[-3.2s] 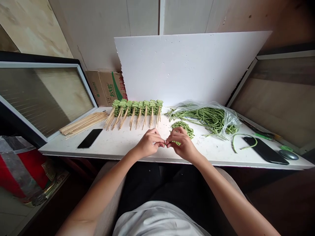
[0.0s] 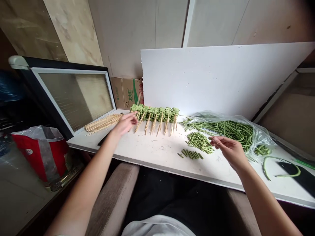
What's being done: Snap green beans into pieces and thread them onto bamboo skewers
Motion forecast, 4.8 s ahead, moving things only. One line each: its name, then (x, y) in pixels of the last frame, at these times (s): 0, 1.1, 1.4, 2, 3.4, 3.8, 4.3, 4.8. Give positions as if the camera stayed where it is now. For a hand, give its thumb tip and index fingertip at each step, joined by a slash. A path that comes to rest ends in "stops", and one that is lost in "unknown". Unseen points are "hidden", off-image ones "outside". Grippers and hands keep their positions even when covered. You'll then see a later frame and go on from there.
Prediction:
bamboo skewer: (137, 105) (180, 136) (181, 142) (182, 142) (179, 140) (179, 142) (181, 146) (175, 141)
green bean piece: (212, 138) (223, 131) (224, 132) (217, 134) (211, 135) (209, 136) (191, 144) (184, 138)
left hand: (136, 117)/(136, 114) (173, 145)/(176, 150) (174, 146)/(174, 152) (173, 147)/(176, 149) (168, 142)/(168, 145) (163, 144)/(169, 147) (172, 147)/(174, 152) (167, 144)/(168, 147)
right hand: (211, 138)/(210, 140) (226, 132)/(222, 130) (227, 132)/(221, 131) (221, 133)/(213, 134) (214, 135)/(212, 135) (211, 137)/(209, 138) (193, 142)/(191, 144) (201, 156)/(201, 158)

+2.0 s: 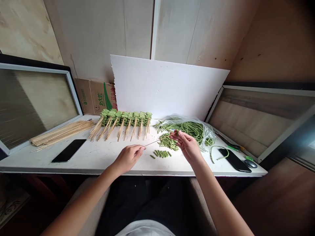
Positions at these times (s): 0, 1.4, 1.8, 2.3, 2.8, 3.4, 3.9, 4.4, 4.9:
green bean piece: (176, 132) (173, 134) (172, 135) (159, 143) (154, 139) (156, 142) stops
green bean piece: (169, 154) (169, 154) (169, 154) (169, 153) (169, 153) (173, 135) (173, 135) (172, 136) (167, 138)
left hand: (144, 148)/(147, 151) (139, 144)/(139, 147) (135, 147)/(140, 149) (143, 149)/(145, 153) (139, 146)/(140, 150) stops
right hand: (178, 131)/(174, 133) (174, 134)/(174, 134) (172, 135)/(172, 136) (160, 142)/(160, 144) (170, 153)/(170, 155) (175, 135)/(172, 135) (173, 135)/(171, 135) (172, 136)/(170, 135) (170, 137)/(168, 137)

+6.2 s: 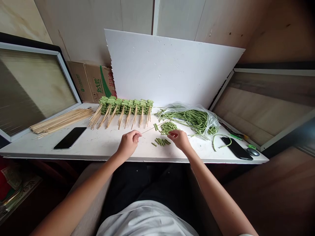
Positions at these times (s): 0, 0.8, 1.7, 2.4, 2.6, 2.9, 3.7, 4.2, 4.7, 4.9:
green bean piece: (168, 134) (177, 121) (175, 123) (177, 122) (177, 123) (175, 123) stops
right hand: (168, 135)/(168, 135) (179, 123)/(177, 123) (176, 123)/(174, 124) (178, 122)/(177, 123) (177, 122)/(175, 124) (177, 122)/(174, 123) (176, 123)/(174, 125) stops

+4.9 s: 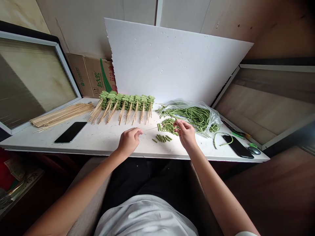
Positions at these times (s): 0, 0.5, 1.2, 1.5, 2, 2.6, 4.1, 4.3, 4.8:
green bean piece: (176, 121) (175, 121) (165, 126) (160, 122) (160, 123) (160, 124) (159, 125) stops
green bean piece: (169, 138) (169, 138) (169, 138) (169, 138) (169, 137) (169, 137) (175, 123) (175, 123) (172, 123)
right hand: (176, 121)/(175, 123) (177, 120)/(174, 122) (169, 124)/(164, 125) (166, 134)/(166, 136) (169, 136)/(169, 138) (169, 135)/(168, 135) (176, 122)/(175, 123) (176, 122)/(175, 124) (172, 123)/(172, 125)

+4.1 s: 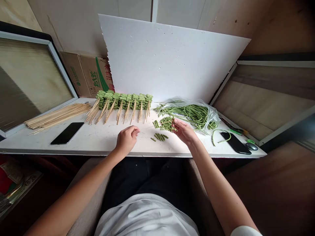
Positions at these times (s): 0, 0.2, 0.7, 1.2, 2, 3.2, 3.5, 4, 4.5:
green bean piece: (173, 121) (172, 121) (170, 121) (169, 123) (158, 122) stops
green bean piece: (165, 136) (165, 136) (165, 136) (165, 136) (165, 136) (173, 119) stops
right hand: (174, 120)/(173, 121) (174, 120)/(173, 122) (171, 121)/(170, 123) (169, 121)/(168, 123) (164, 134)/(167, 135) (174, 120)/(173, 122) stops

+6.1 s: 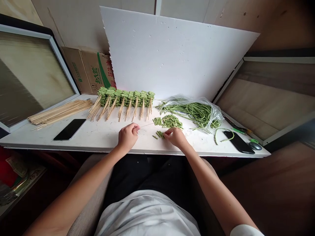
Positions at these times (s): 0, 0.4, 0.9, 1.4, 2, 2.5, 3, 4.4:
green bean piece: (164, 134) (164, 134) (176, 119) (176, 119) (175, 120) (175, 119) (174, 119) (165, 121)
right hand: (162, 135)/(165, 137) (163, 135)/(163, 135) (177, 118)/(174, 119) (177, 118)/(175, 118) (175, 119)/(175, 119) (175, 120)/(175, 119) (175, 119)/(175, 117) (168, 121)/(165, 123)

